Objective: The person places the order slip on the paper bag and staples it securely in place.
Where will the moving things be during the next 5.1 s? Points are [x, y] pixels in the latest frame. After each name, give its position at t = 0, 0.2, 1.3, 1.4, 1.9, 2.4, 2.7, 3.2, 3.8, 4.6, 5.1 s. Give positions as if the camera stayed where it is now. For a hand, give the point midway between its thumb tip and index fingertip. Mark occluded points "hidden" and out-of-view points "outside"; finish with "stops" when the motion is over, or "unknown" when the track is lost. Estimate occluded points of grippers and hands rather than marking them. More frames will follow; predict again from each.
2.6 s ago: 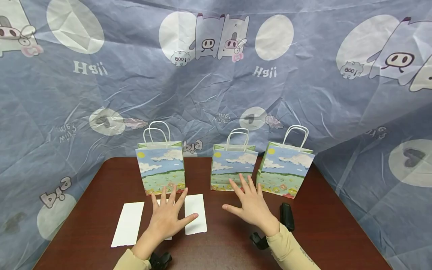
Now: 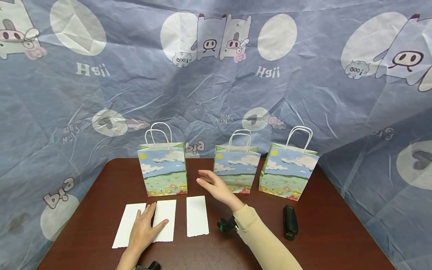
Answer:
landscape-print paper bag: [163, 171] [163, 171] [163, 171] [163, 171] [163, 171] [163, 171] [163, 171] [163, 172] [167, 170] [169, 173] [172, 175]
left hand: [166, 211] [166, 212] [166, 212] [167, 212] [167, 212] [165, 212] [166, 214] [163, 211] [158, 207] [160, 208] [165, 208]
right hand: [203, 176] [200, 174] [194, 163] [194, 163] [191, 162] [188, 162] [189, 162] [188, 163] [190, 162] [196, 164] [200, 168]

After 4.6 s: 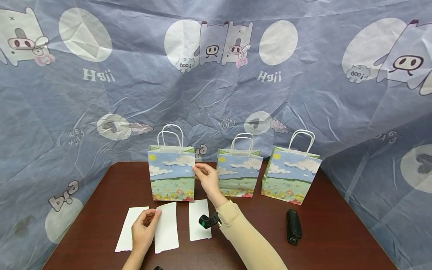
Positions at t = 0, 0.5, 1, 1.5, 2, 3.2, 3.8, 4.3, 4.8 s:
landscape-print paper bag: [172, 175] [175, 178] [178, 179] [181, 182] [187, 185] [218, 195] [224, 204] [225, 206] [226, 208]
white paper order slip: [166, 227] [170, 226] [171, 219] [171, 208] [177, 200] [209, 198] [216, 207] [218, 209] [219, 210]
left hand: [163, 211] [168, 211] [169, 207] [173, 201] [175, 196] [204, 190] [213, 197] [214, 200] [208, 196]
right hand: [198, 167] [202, 171] [206, 171] [211, 173] [217, 178] [248, 187] [254, 192] [251, 197] [245, 195]

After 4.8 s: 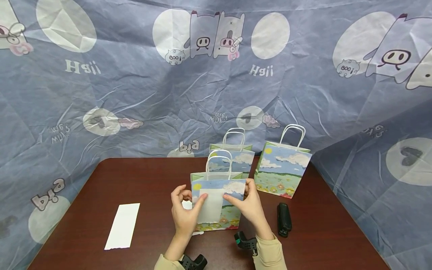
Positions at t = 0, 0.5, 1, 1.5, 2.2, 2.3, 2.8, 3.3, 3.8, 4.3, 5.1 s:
landscape-print paper bag: [218, 204] [218, 205] [216, 209] [216, 211] [216, 214] stops
left hand: [200, 192] [204, 190] [203, 193] [205, 194] [209, 194] [209, 195] stops
right hand: [237, 191] [236, 187] [239, 196] [234, 194] [235, 194] [235, 194] [235, 195] [235, 195] [234, 195] [244, 192] [286, 198]

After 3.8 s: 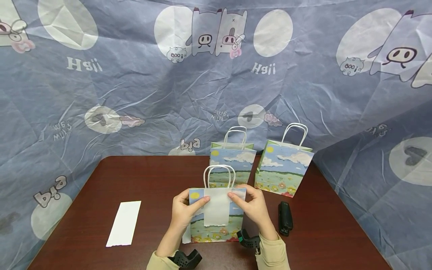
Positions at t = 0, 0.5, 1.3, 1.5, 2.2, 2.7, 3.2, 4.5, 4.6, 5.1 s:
black stapler: [286, 218] [286, 218] [286, 218] [286, 218] [286, 218] [286, 219] [286, 215] [272, 188] [270, 185] [258, 179]
right hand: [235, 194] [246, 191] [288, 197] [292, 197] [292, 199] [288, 203] [291, 200] [275, 172] [273, 168] [258, 160]

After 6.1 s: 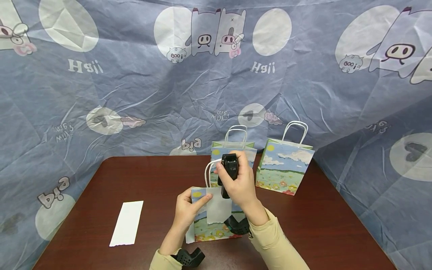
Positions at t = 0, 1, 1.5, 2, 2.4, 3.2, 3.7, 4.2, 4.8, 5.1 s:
landscape-print paper bag: [219, 214] [218, 214] [219, 214] [219, 214] [220, 215] [219, 214] [219, 214] [218, 212] [208, 201] [198, 193]
white paper order slip: [219, 205] [218, 206] [219, 207] [220, 207] [220, 208] [220, 208] [220, 207] [218, 203] [209, 191] [198, 184]
black stapler: [229, 174] [220, 176] [219, 175] [219, 174] [220, 175] [220, 174] [221, 175] [229, 173] [246, 170] [256, 173]
left hand: [214, 196] [214, 195] [214, 195] [220, 193] [223, 193] [222, 191] [218, 194] [214, 194] [202, 184] [191, 177]
right hand: [226, 162] [218, 163] [217, 163] [217, 164] [218, 165] [218, 165] [217, 164] [225, 158] [247, 154] [257, 157]

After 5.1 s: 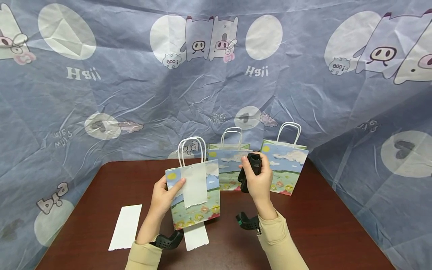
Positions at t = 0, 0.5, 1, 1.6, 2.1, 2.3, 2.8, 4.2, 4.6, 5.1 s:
landscape-print paper bag: [194, 194] [177, 187] [168, 182] [158, 175] [156, 175] [155, 174] [156, 174] [152, 170] stops
white paper order slip: [194, 185] [177, 177] [168, 173] [157, 165] [154, 166] [155, 166] [156, 166] [152, 163] stops
black stapler: [250, 173] [264, 181] [280, 196] [290, 212] [294, 217] stops
left hand: [188, 179] [171, 173] [161, 169] [149, 162] [148, 162] [148, 162] [149, 162] [134, 162] [131, 168] [150, 178]
right hand: [251, 157] [266, 164] [285, 176] [300, 195] [303, 201] [303, 201] [300, 201] [300, 195] [297, 188] [286, 181]

